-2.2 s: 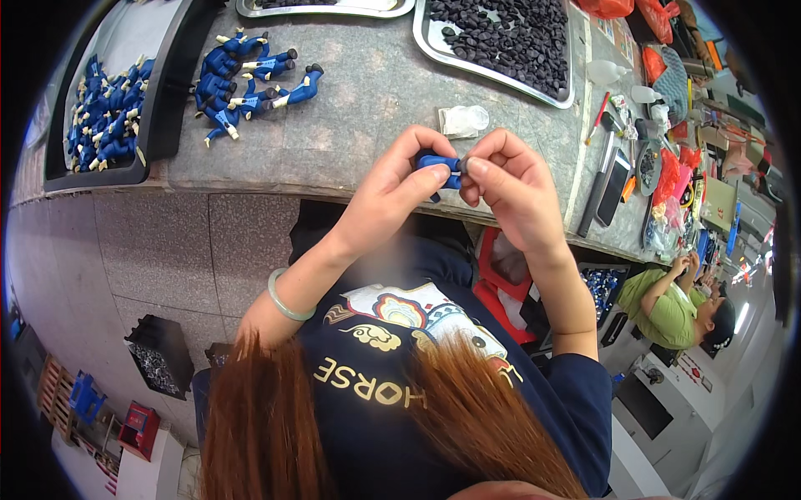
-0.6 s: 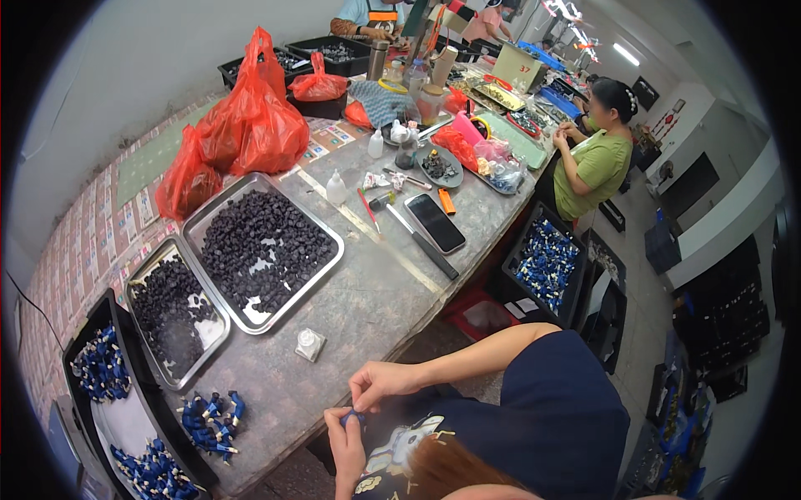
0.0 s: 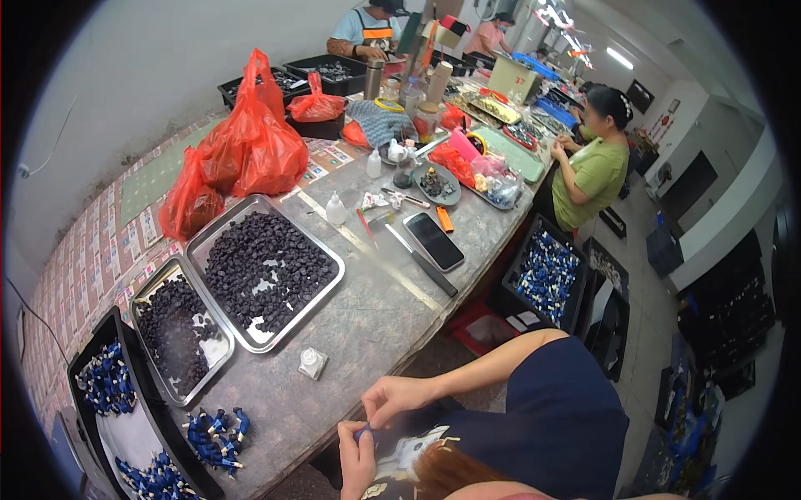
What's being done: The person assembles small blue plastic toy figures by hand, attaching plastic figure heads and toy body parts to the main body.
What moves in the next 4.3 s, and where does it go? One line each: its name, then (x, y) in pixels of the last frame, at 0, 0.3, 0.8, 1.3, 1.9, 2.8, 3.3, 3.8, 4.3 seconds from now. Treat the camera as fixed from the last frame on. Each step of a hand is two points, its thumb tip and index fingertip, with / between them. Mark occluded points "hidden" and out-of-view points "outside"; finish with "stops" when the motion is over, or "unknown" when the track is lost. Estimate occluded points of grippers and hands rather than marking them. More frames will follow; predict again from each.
blue toy figure body: (362, 434) (368, 431) (360, 440) (261, 426) (254, 441) (276, 422) (278, 405) (281, 398) (281, 399)
small dark toy shoe: hidden hidden hidden hidden hidden (335, 308) (328, 332) (320, 339) (317, 334)
left hand: (366, 433)/(364, 429) (373, 429)/(370, 422) (365, 440)/(361, 431) (248, 433)/(238, 421) (247, 439)/(242, 429) (256, 422)/(261, 405) (255, 414)/(261, 397) stops
right hand: (375, 425)/(378, 423) (382, 421)/(386, 419) (374, 431)/(377, 427) (272, 289)/(273, 288) (214, 347)/(211, 348) (333, 302)/(325, 308) (330, 325)/(330, 326) (320, 335)/(321, 334) (318, 329)/(319, 328)

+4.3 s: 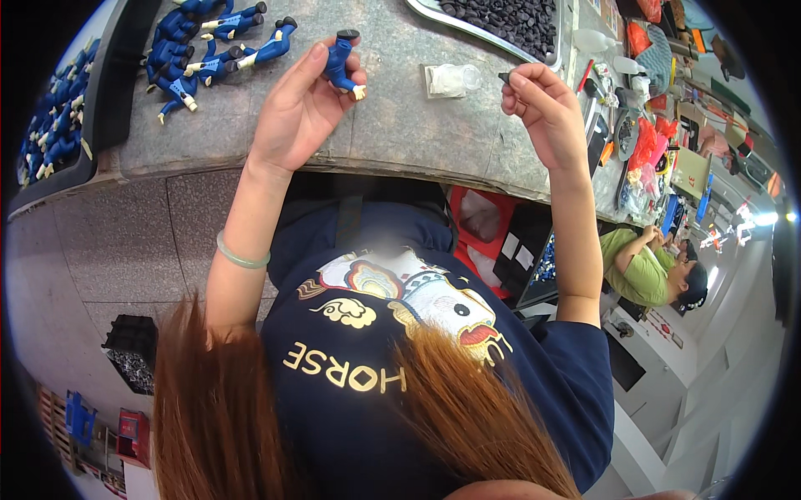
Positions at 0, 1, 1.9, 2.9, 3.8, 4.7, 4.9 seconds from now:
blue toy figure body: (340, 66) (430, 128) (422, 149) (310, 43) (298, 39) stops
small dark toy shoe: (347, 35) (465, 118) (458, 138) hidden hidden hidden hidden
small dark toy shoe: (504, 77) (467, 137) (453, 148) hidden hidden hidden hidden
left hand: (317, 53)/(354, 42) (435, 152)/(442, 108) (419, 166)/(438, 135) (326, 70)/(328, 53) unknown
right hand: (518, 79)/(510, 76) (481, 131)/(469, 136) (465, 157)/(460, 140) (511, 130)/(510, 108) outside (534, 8)/(535, 9) (541, 18)/(541, 18)

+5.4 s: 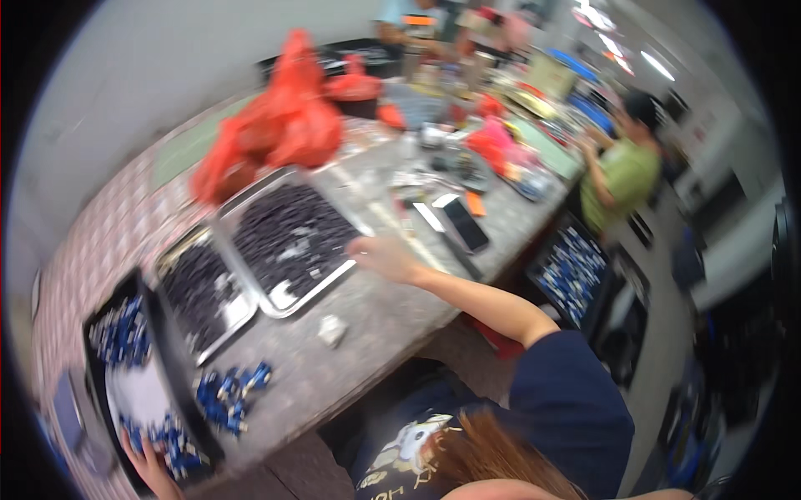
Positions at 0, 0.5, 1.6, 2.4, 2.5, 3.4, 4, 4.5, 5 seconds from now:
blue toy figure body: hidden hidden hidden hidden hidden hidden (248, 475) (307, 404) (309, 395)
left hand: (138, 440)/(121, 428) (141, 412)/(129, 400) (111, 391)/(92, 371) unknown
right hand: (362, 256)/(355, 247) (538, 98)/(541, 100) (432, 278)/(433, 274) (431, 267)/(432, 264) (427, 270)/(427, 267) (435, 270)/(435, 267) (436, 271)/(433, 268) (397, 283)/(394, 280) (397, 289)/(392, 286)

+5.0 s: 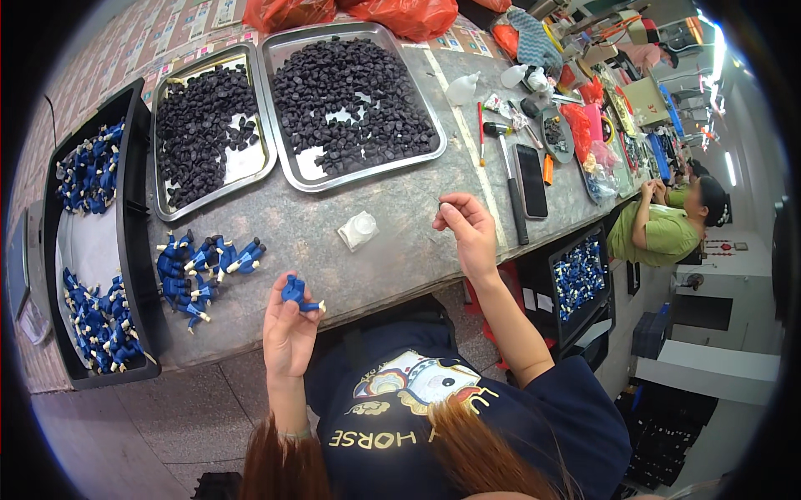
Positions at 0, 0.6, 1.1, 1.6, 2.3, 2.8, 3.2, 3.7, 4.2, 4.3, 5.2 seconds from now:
blue toy figure body: (298, 295) (309, 271) (304, 279) (306, 280) (339, 289) (351, 299) (355, 307) (348, 303) (361, 324) (360, 325) (345, 318)
small dark toy shoe: (441, 205) (419, 209) (387, 212) (383, 213) (368, 274) (368, 284) (375, 291) (367, 290) (385, 313) (385, 314) (362, 308)
left hand: (291, 303)/(288, 272) (306, 276)/(303, 254) (293, 278)/(302, 256) (292, 278)/(310, 259) (332, 288)/(336, 269) (357, 306)/(346, 285) (366, 321)/(352, 295) (357, 316)/(343, 292) (370, 337)/(359, 314) (370, 338)/(360, 315) (342, 324)/(347, 301)
right hand: (444, 206)/(439, 200) (426, 207)/(420, 201) (393, 204)/(391, 205) (387, 205)/(388, 207) (376, 260)/(377, 262) (372, 275)/(374, 275) (377, 283)/(380, 280) (373, 283)/(371, 276) (386, 310)/(390, 301) (386, 312)/(391, 303) (375, 315)/(359, 292)

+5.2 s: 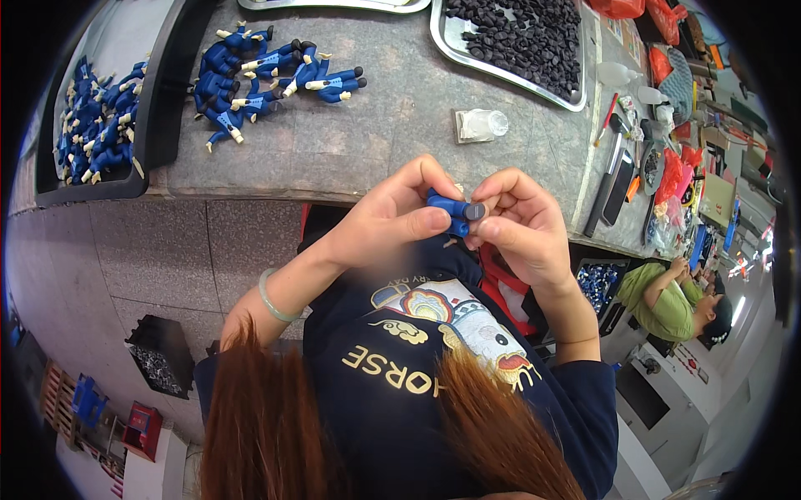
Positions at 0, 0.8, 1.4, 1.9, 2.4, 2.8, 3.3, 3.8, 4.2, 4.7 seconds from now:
blue toy figure body: (448, 212) (471, 255) (454, 223) (451, 209) (442, 220) (426, 193) (446, 226) (458, 246) (459, 251) (457, 253)
small dark toy shoe: (474, 212) (489, 258) (483, 229) (484, 237) (464, 221) (495, 207) (505, 250) (498, 268) stops
left hand: (445, 218)/(456, 193) (460, 269)/(470, 245) (444, 235)/(455, 233) (443, 238)/(451, 250) (443, 233)/(443, 216) (429, 205)/(427, 182) (440, 226)/(444, 205) (452, 249)/(458, 223) (454, 254)/(459, 229) (452, 256)/(458, 233)
right hand: (487, 229)/(479, 192) (488, 260)/(497, 247) (483, 236)/(494, 216) (478, 245)/(492, 226) (467, 221)/(466, 215) (490, 212)/(500, 201) (494, 246)/(518, 248) (499, 269)/(510, 269) stops

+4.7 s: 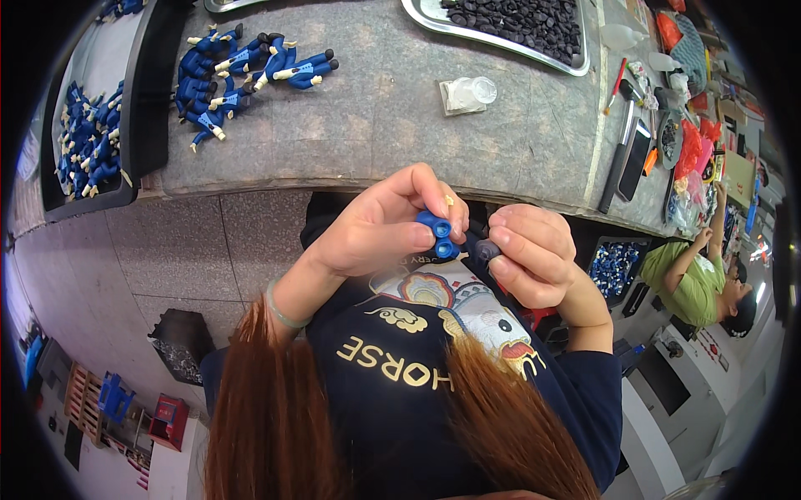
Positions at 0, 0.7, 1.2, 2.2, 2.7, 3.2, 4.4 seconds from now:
blue toy figure body: (437, 235) (451, 217) (446, 229) (443, 238) (447, 224) (445, 203) (438, 183)
small dark toy shoe: (487, 250) (483, 221) (485, 230) (476, 238) (476, 222) (475, 215) (412, 169)
left hand: (430, 238)/(438, 212) (447, 229)/(456, 197) (457, 258)/(456, 214) (451, 262)/(447, 232) (450, 245)/(448, 216) (437, 224)/(446, 222) (389, 147)/(432, 146)
right hand: (490, 253)/(499, 255) (498, 216)/(492, 210) (496, 224)/(492, 218) (484, 235)/(491, 220) (486, 219)/(487, 207) (487, 214)/(493, 199) (427, 198)/(440, 167)

